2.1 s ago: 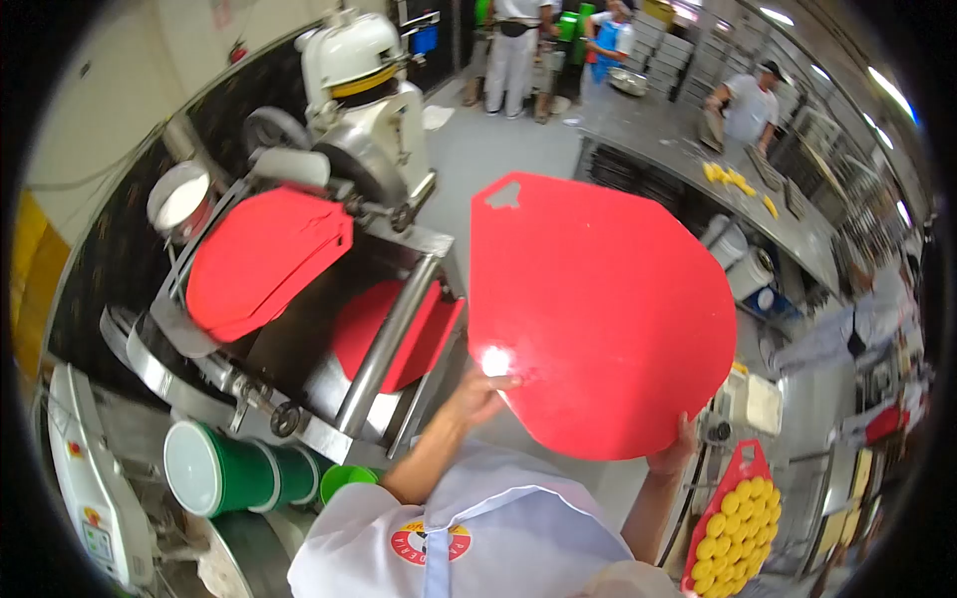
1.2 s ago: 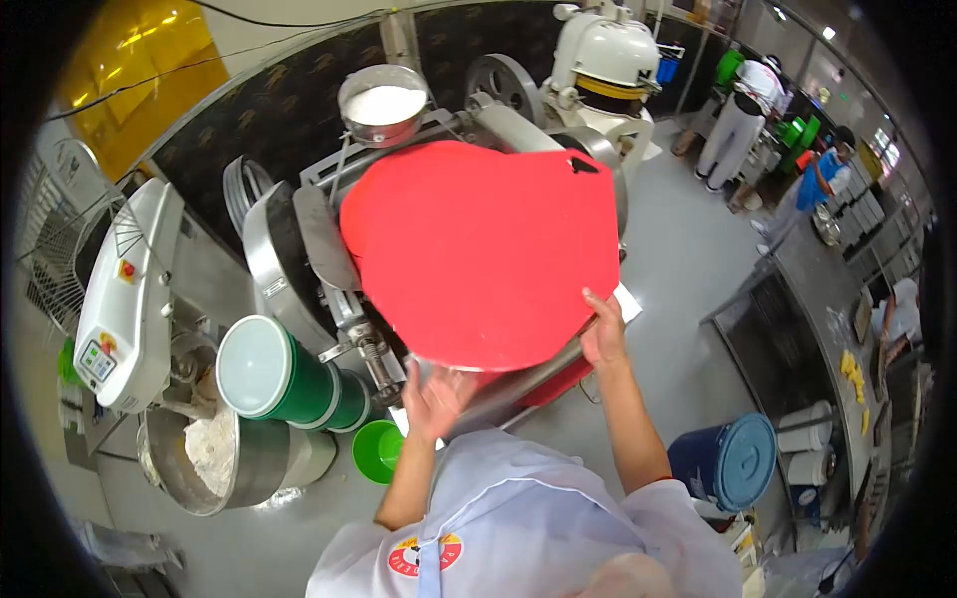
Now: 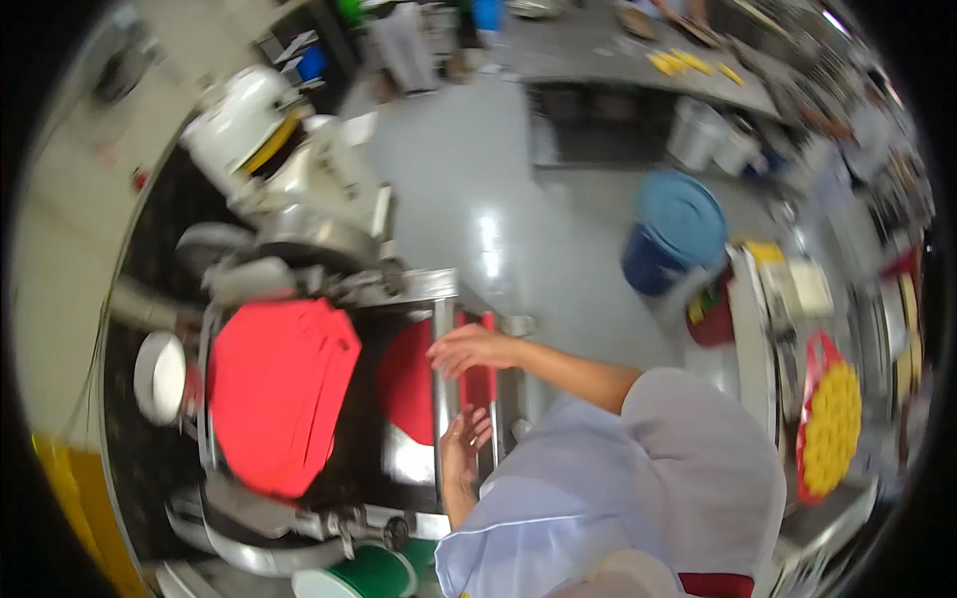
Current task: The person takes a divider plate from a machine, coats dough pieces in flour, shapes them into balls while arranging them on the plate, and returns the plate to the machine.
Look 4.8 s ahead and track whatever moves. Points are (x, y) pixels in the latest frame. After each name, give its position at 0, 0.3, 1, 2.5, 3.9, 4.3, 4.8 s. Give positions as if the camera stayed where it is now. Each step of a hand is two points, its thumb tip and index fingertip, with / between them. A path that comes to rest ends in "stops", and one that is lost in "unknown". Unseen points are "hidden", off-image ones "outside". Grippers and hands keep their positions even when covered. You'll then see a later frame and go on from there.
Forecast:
bunch of yellow dough rolls: (760, 253) (760, 253) (760, 253) (776, 227) (856, 235) (803, 279) (786, 214)
bunch of yellow dough rolls: hidden (764, 261) (764, 261) (784, 246) (868, 268) (804, 295) (819, 291)
left hand: (459, 417)/(471, 408) (539, 329)/(543, 332) (762, 218)/(753, 222) (778, 230)/(776, 232) (854, 226)/(861, 227) (798, 281)/(796, 282) (789, 202)/(786, 207)
right hand: (445, 341)/(431, 351) (684, 335)/(675, 333) (772, 250)/(768, 251) (784, 237)/(785, 247) (871, 267)/(878, 259) (808, 292)/(807, 292) (825, 277)/(822, 280)

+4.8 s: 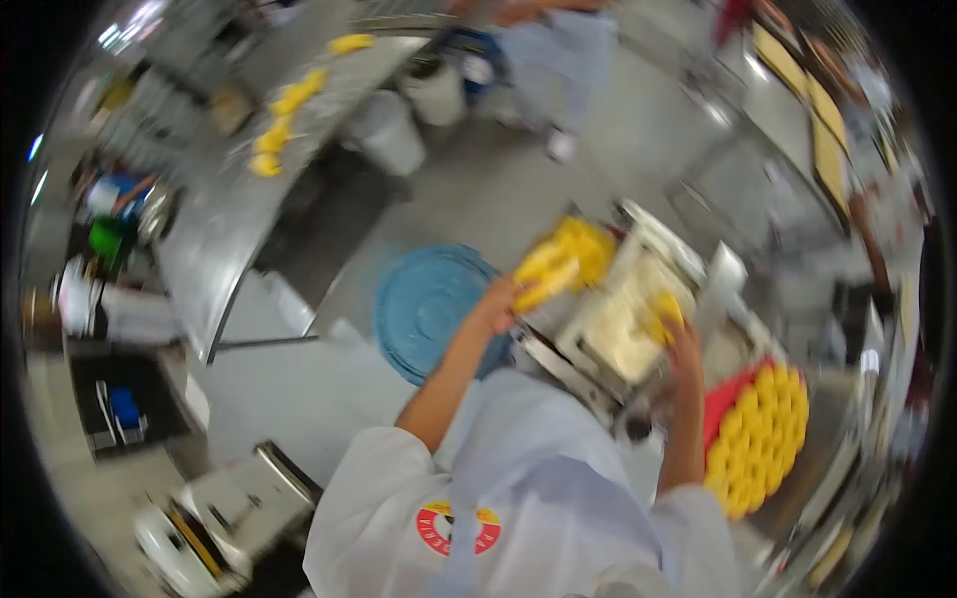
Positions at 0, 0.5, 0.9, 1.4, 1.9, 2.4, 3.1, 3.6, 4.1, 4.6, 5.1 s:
bunch of yellow dough rolls: (544, 275) (289, 135) (297, 113) hidden hidden hidden hidden hidden hidden hidden hidden
bunch of yellow dough rolls: (664, 315) (367, 92) (320, 87) hidden hidden hidden hidden hidden hidden hidden hidden
bunch of yellow dough rolls: (576, 236) (576, 236) (576, 236) (576, 236) (570, 241) (544, 250) (587, 214) (582, 322) (666, 221) (617, 302) (505, 297)
bunch of yellow dough rolls: (597, 251) (597, 251) (597, 251) (597, 251) (593, 247) (574, 259) (744, 312) (622, 338) (724, 266) (645, 302) (654, 340)
left hand: (533, 280)/(536, 276) (265, 144)/(282, 136) (454, 245)/(458, 242) (563, 259)/(555, 241) (572, 242)/(569, 250) (556, 250)/(552, 243) (610, 243)/(610, 216) (608, 331)/(609, 330) (672, 270)/(682, 265) (625, 317)/(625, 318) (498, 311)/(498, 304)
right hand: (664, 320)/(661, 310) (339, 89)/(348, 96) (528, 292)/(526, 289) (576, 247)/(604, 257) (574, 243)/(589, 258) (562, 260)/(575, 261) (732, 326)/(751, 318) (629, 360)/(630, 349) (725, 309)/(736, 281) (652, 328)/(654, 325) (653, 346)/(651, 346)

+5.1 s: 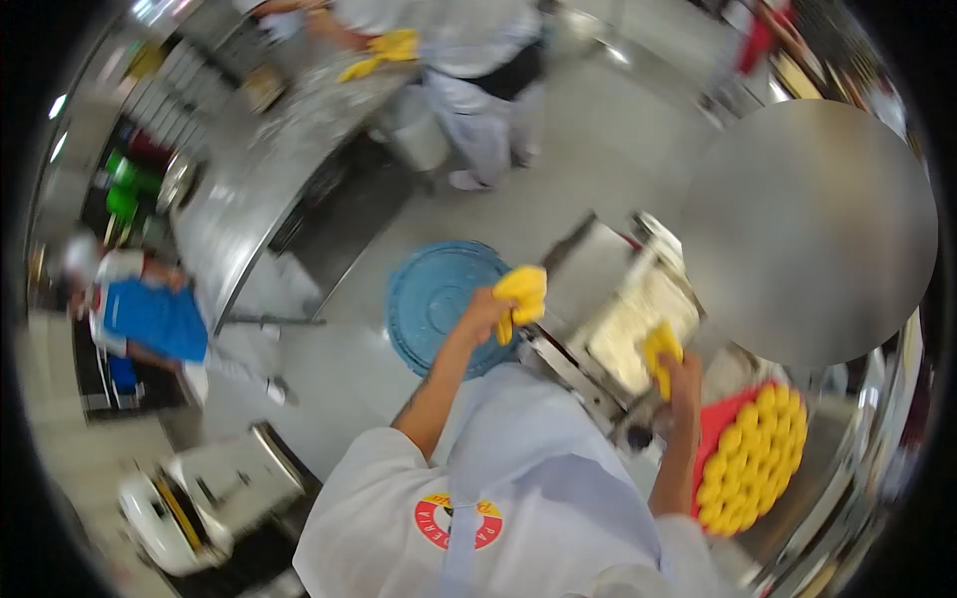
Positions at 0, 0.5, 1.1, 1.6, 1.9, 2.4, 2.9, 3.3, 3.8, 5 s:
bunch of yellow dough rolls: (520, 296) (370, 263) (303, 118) stops
bunch of yellow dough rolls: (662, 351) (441, 223) (329, 83) hidden hidden hidden hidden hidden hidden hidden
yellow dough ball: hidden hidden hidden (718, 431) (718, 431) (705, 441) (702, 492) (747, 510) (790, 525) hidden
yellow dough ball: hidden hidden hidden (751, 509) (751, 509) (751, 509) (775, 503) (821, 556) (840, 543) hidden
left hand: (515, 305)/(516, 298) (330, 254)/(331, 251) (378, 360)/(388, 361) (552, 229)/(552, 221) (712, 447)/(709, 429) (721, 465)/(718, 450) (731, 500)/(738, 497) (747, 526)/(762, 515) (802, 549)/(808, 536) (739, 530)/(746, 520)
right hand: (661, 356)/(659, 355) (415, 222)/(420, 218) (584, 321)/(580, 319) (651, 528)/(650, 515) (655, 585)/(656, 577) (758, 532)/(763, 533) (781, 510)/(788, 505) (826, 566)/(833, 552) (798, 555)/(811, 543) (797, 539)/(812, 527)

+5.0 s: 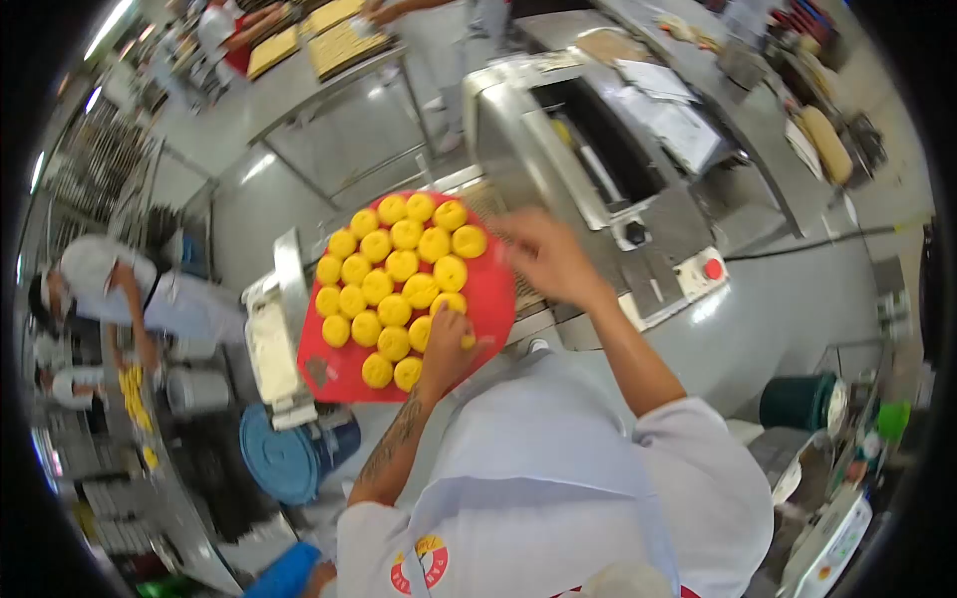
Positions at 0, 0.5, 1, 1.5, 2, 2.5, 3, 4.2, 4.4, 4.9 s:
yellow dough ball: (461, 335) (543, 276) (625, 84) hidden hidden hidden hidden hidden hidden hidden
yellow dough ball: (342, 242) (335, 243) (327, 255) (608, 147) hidden hidden hidden hidden hidden hidden
yellow dough ball: (377, 371) (377, 371) (377, 371) (377, 371) (377, 371) (378, 370) (450, 339) hidden hidden hidden
yellow dough ball: (408, 374) (408, 374) (408, 374) (408, 374) (408, 374) (408, 374) (413, 371) (614, 173) hidden hidden
yellow dough ball: (443, 362) (443, 362) (443, 362) (443, 362) (443, 362) (443, 362) hidden (543, 204) (637, 51) hidden
left hand: (484, 342)/(467, 331) (355, 227)/(333, 225) (329, 240)/(314, 241) (446, 255)/(436, 227) (349, 352)/(319, 352) (385, 373)/(362, 364) (413, 376)/(390, 366) (507, 215)/(511, 173) (444, 277)/(418, 245) (409, 338)/(373, 335)
right hand: (503, 259)/(495, 222) (530, 276)/(528, 261) (630, 90)/(656, 66) (600, 156)/(614, 127) (530, 269)/(529, 266) (446, 358)/(452, 333) (439, 343)/(440, 317) (544, 229)/(549, 169) (626, 59)/(648, 37) (471, 257)/(478, 235)

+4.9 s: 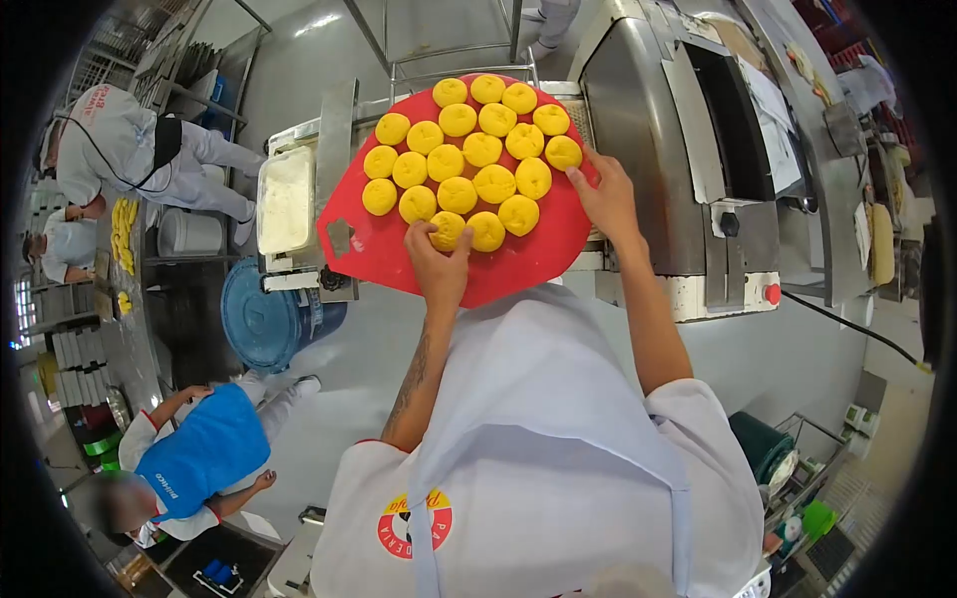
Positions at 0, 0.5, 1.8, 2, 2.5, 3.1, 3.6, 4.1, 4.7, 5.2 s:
yellow dough ball: (564, 152) (590, 159) hidden hidden hidden hidden hidden hidden hidden hidden
yellow dough ball: (484, 232) (484, 232) (480, 241) (423, 254) hidden hidden (826, 155) hidden hidden hidden
yellow dough ball: (519, 215) (519, 215) (519, 215) (517, 217) (507, 231) (850, 113) (788, 135) hidden hidden hidden
yellow dough ball: (493, 184) (493, 184) (493, 184) (493, 184) (493, 184) (497, 200) (582, 191) (798, 118) hidden hidden
left hand: (470, 231)/(428, 215) (446, 244)/(430, 223) (493, 245)/(476, 220) (411, 223)/(422, 216) (498, 197)/(477, 172) (505, 213)/(491, 184) (607, 139)/(619, 146) (630, 136)/(631, 89) (406, 228)/(405, 216) (257, 248)/(261, 242)
right hand: (574, 171)/(586, 152) (579, 149)/(593, 133) (573, 195)/(591, 183) (514, 210)/(547, 199) (513, 240)/(531, 228) (834, 104)/(852, 100) (828, 148)/(850, 139) (808, 129)/(828, 108) (624, 184)/(614, 176) (519, 181)/(519, 177)

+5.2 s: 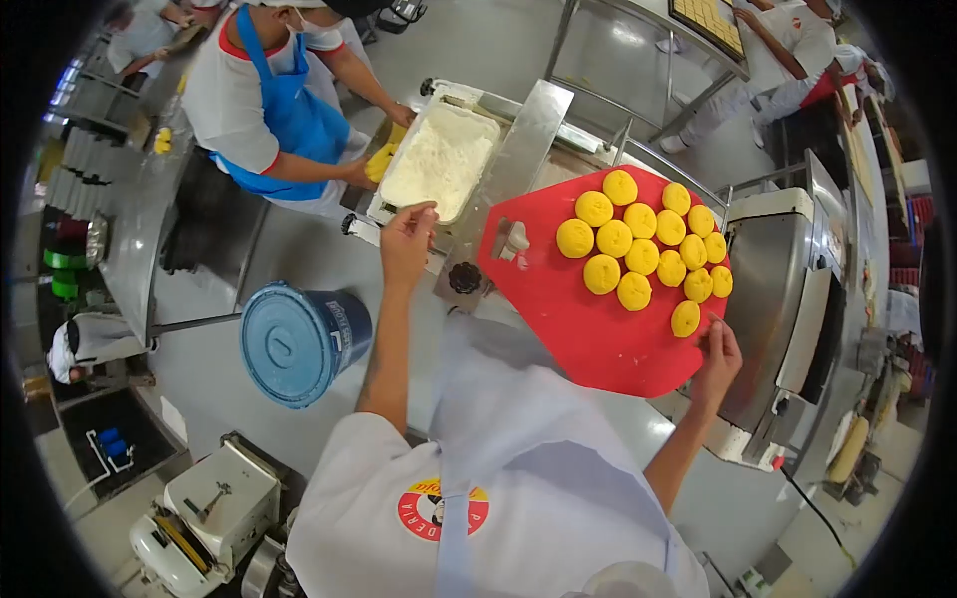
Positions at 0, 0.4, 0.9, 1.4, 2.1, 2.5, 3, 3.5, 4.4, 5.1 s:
yellow dough ball: (576, 238) (576, 238) (576, 238) (561, 246) (558, 237) (548, 262) (549, 275) (550, 283) (628, 319) hidden
yellow dough ball: (594, 208) (594, 208) (594, 208) (586, 221) (564, 199) (550, 221) (572, 243) (617, 261) hidden hidden
yellow dough ball: (619, 187) (619, 187) (619, 187) (609, 193) (657, 301) (642, 279) (676, 278) (899, 367) hidden hidden
left hand: (431, 213)/(434, 206) (552, 223)/(533, 187) (583, 270)/(580, 238) (586, 223)/(570, 202) (566, 189)/(575, 202) (560, 222)/(573, 210) (579, 250)/(581, 233) (607, 272)/(611, 242) (674, 315)/(676, 314) (626, 261)/(614, 229)
right hand: (716, 326)/(710, 317) (641, 266)/(641, 258) (634, 187)/(653, 177) (597, 189)/(619, 181) (680, 304)/(675, 282) (664, 282)/(662, 257) (697, 278)/(696, 261) (899, 360)/(907, 372) (803, 384)/(821, 386) (822, 342)/(827, 340)

